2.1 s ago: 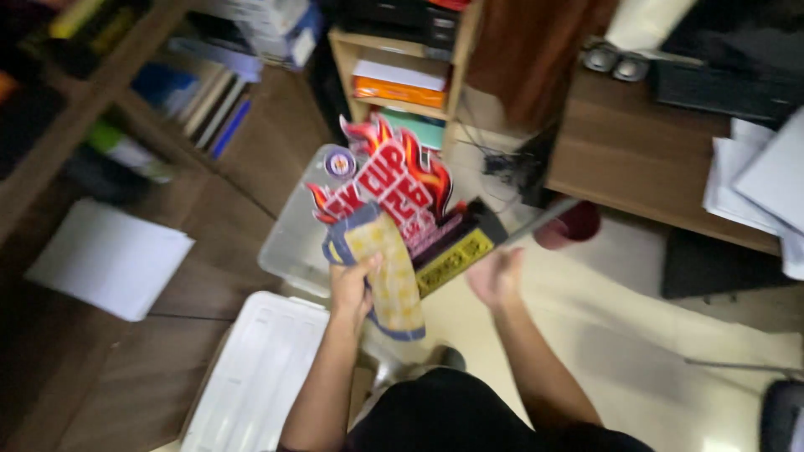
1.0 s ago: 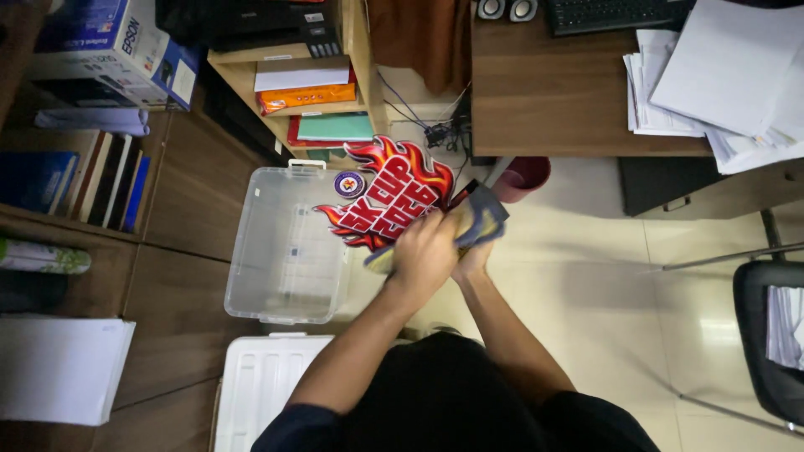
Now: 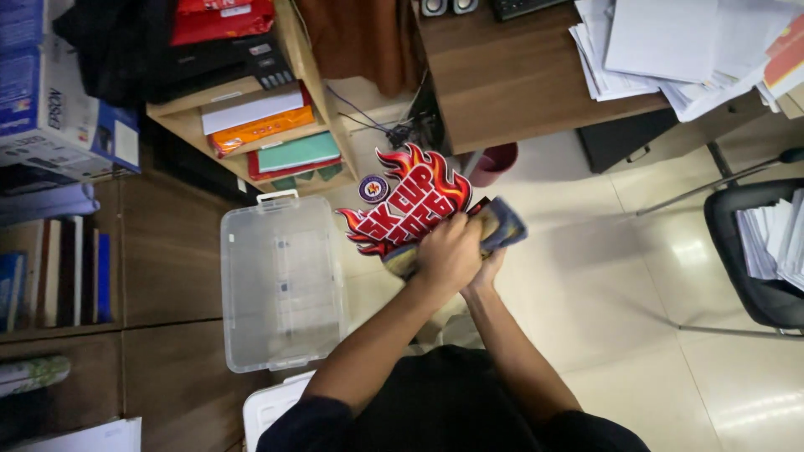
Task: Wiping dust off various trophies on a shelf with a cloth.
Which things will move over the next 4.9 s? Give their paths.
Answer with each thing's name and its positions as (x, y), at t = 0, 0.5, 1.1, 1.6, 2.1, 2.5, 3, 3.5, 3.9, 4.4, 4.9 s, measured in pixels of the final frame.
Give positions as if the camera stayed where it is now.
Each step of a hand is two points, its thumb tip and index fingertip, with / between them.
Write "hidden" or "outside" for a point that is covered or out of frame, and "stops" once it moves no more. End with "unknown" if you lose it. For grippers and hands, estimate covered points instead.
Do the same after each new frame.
red flame-shaped trophy with black base: (420, 211) (504, 185) (529, 195) (546, 187) (530, 184) (481, 177) (451, 164) (430, 141) (407, 145) (392, 157) (415, 157)
yellow cloth with blue trim: (471, 234) (513, 234) (521, 182) (551, 184) (479, 128) (517, 183) (431, 148) (430, 181) (325, 166) (378, 182) (454, 128)
left hand: (472, 239)/(473, 229) (508, 244)/(515, 228) (515, 187)/(533, 155) (566, 176)/(572, 150) (485, 133)/(483, 104) (522, 182)/(523, 156) (437, 146)/(443, 110) (434, 180)/(446, 159) (334, 171)/(324, 133) (381, 177)/(391, 148) (448, 123)/(452, 97)
right hand: (505, 235)/(481, 217) (600, 205)/(555, 183) (608, 198)/(574, 183) (624, 193)/(588, 184) (609, 184)/(571, 180) (562, 176)/(529, 171) (523, 154)/(488, 148) (505, 129)/(474, 119) (475, 135)/(443, 129) (461, 144)/(430, 142) (494, 144)/(463, 142)

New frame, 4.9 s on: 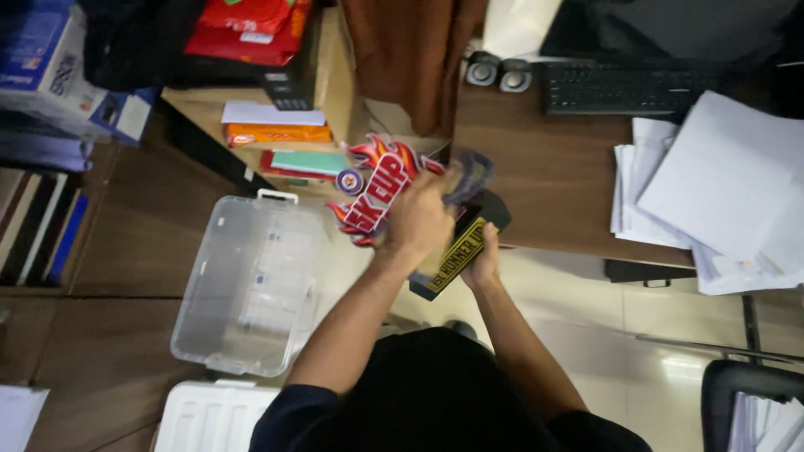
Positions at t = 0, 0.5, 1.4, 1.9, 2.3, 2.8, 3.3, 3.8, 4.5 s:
red flame-shaped trophy with black base: (412, 211) (493, 192) (562, 152) (522, 153) (502, 160) (454, 190) (426, 242) (429, 224) (467, 171)
yellow cloth with blue trim: (446, 207) (518, 197) (547, 279) (497, 265) (450, 260) (368, 238) (356, 234) (357, 203) (379, 175)
left hand: (441, 201)/(452, 175) (529, 161)/(519, 161) (537, 273)/(555, 261) (493, 262)/(503, 250) (452, 261)/(457, 248) (367, 241)/(366, 205) (341, 233)/(344, 163) (347, 192)/(343, 149) (370, 172)/(354, 151)
right hand: (493, 223)/(466, 209) (538, 223)/(555, 183) (666, 187)/(611, 169) (610, 177)/(565, 151) (581, 179)/(538, 150) (499, 180)/(448, 196) (406, 233)/(388, 259) (439, 207)/(396, 201) (536, 202)/(500, 180)

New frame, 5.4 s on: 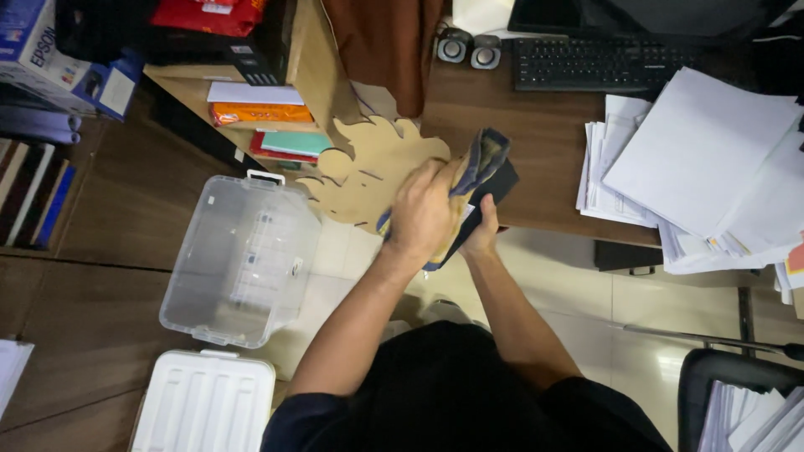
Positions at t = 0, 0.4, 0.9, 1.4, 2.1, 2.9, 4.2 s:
red flame-shaped trophy with black base: (408, 182) (435, 165) (423, 167) (441, 165) (450, 163) (432, 164) (438, 149)
yellow cloth with blue trim: (459, 191) (444, 219) (476, 169) (421, 176) (436, 160) (462, 163) (485, 171)
left hand: (458, 186)/(458, 161) (432, 236)/(445, 204) (473, 176)/(474, 149) (431, 169)/(434, 142) (444, 141)/(440, 116) (464, 161)/(478, 123) (496, 162)/(505, 137)
right hand: (491, 197)/(465, 177) (527, 176)/(490, 157) (510, 180)/(483, 161) (513, 164)/(488, 157) (513, 162)/(503, 150) stops

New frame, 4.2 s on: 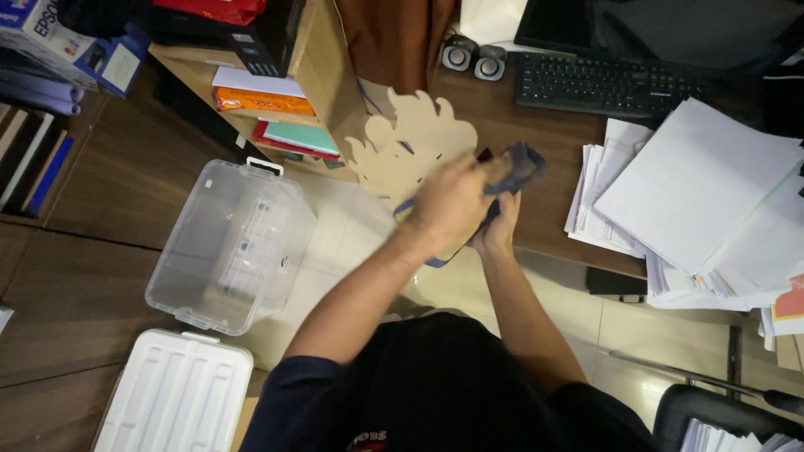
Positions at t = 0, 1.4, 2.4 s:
red flame-shaped trophy with black base: (433, 166) (526, 139) (478, 193)
yellow cloth with blue trim: (477, 195) (465, 242) (487, 167)
left hand: (490, 187)/(501, 162) (469, 253)/(468, 226) (471, 177)/(494, 145)
right hand: (504, 185)/(496, 168) (568, 171)/(530, 151) (466, 210)/(516, 168)

